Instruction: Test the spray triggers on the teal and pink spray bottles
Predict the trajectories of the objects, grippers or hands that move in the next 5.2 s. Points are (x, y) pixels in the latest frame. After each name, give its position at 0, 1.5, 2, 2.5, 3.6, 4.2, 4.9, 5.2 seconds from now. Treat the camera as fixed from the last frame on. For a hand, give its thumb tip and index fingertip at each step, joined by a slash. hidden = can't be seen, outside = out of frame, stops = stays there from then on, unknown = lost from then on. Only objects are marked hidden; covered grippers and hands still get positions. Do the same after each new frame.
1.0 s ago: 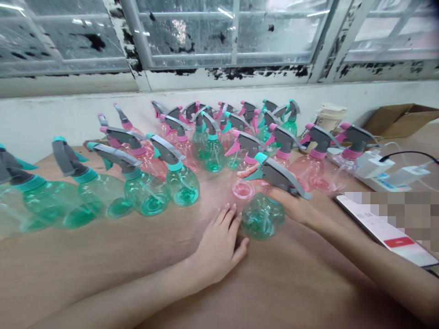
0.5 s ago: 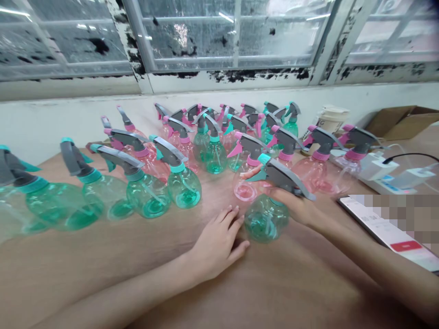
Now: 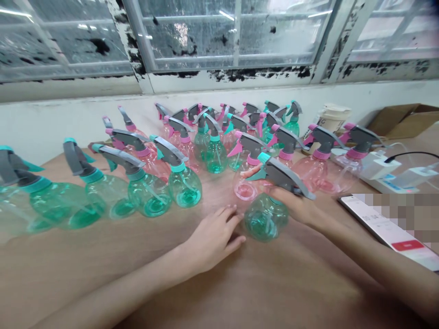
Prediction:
teal spray bottle: hidden (288, 229) (291, 226) (287, 227) hidden (271, 227) (279, 234) (281, 237)

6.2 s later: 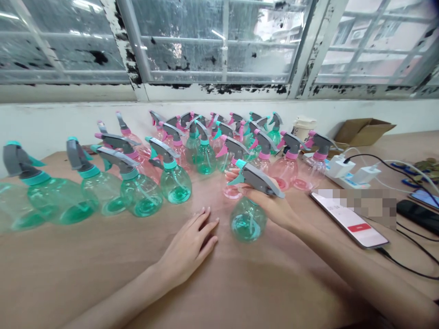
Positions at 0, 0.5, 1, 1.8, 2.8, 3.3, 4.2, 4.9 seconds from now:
right hand: (239, 190)/(229, 165) (234, 186)/(222, 168) (231, 181)/(219, 164) (228, 180)/(221, 173) (229, 186)/(221, 172) (228, 183)/(237, 191) (228, 185)/(234, 191) (228, 184)/(227, 186)

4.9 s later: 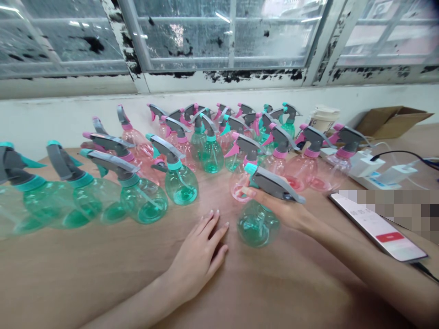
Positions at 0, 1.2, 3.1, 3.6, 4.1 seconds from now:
teal spray bottle: (259, 212) (256, 211) (216, 186) stops
pink spray bottle: hidden (148, 174) hidden hidden (136, 152)
right hand: (242, 191)/(239, 191) (255, 221)/(271, 212) unknown

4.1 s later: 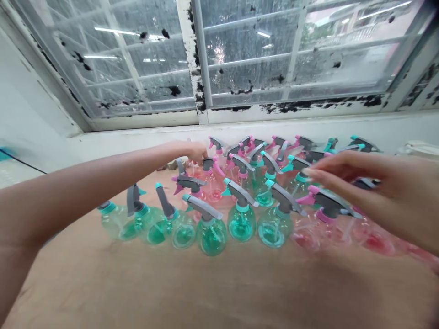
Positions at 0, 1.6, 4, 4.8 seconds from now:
pink spray bottle: (211, 183) (214, 170) (218, 164) (218, 164)
left hand: (205, 168)/(206, 164) (189, 168)/(191, 164) unknown
right hand: (314, 178)/(314, 181) (204, 157)/(204, 151) (184, 249)/(183, 228) (210, 254)/(208, 240)

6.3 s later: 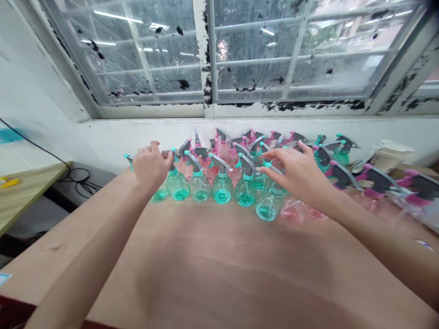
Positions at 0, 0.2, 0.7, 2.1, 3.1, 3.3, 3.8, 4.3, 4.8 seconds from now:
teal spray bottle: (270, 198) (270, 198) (270, 198) (272, 183) (354, 266) (349, 268) (363, 266) (319, 233) (319, 240)
left hand: (170, 155)/(158, 146) (177, 154)/(166, 145) (182, 148)/(160, 144) (301, 217)/(301, 213) unknown
right hand: (261, 169)/(264, 161) (291, 180)/(291, 175) (278, 184)/(292, 175) (271, 171)/(280, 171) (384, 258)/(382, 249) (402, 279)/(385, 231) (372, 245)/(355, 228) (320, 215)/(312, 207) (319, 220)/(313, 217)

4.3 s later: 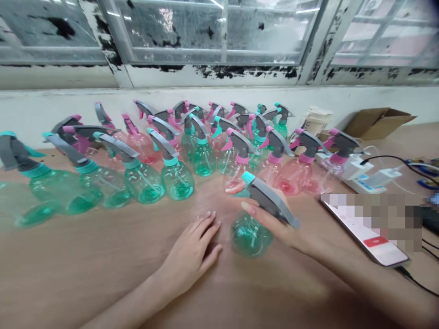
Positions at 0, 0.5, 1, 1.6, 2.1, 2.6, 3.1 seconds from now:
teal spray bottle: (253, 224) (253, 234) stops
right hand: (243, 207)/(235, 197) (241, 216)/(235, 213) (238, 214)/(232, 206) (239, 216)/(235, 207) (238, 214)/(233, 204) (238, 214)/(236, 209) (239, 216)/(232, 204)

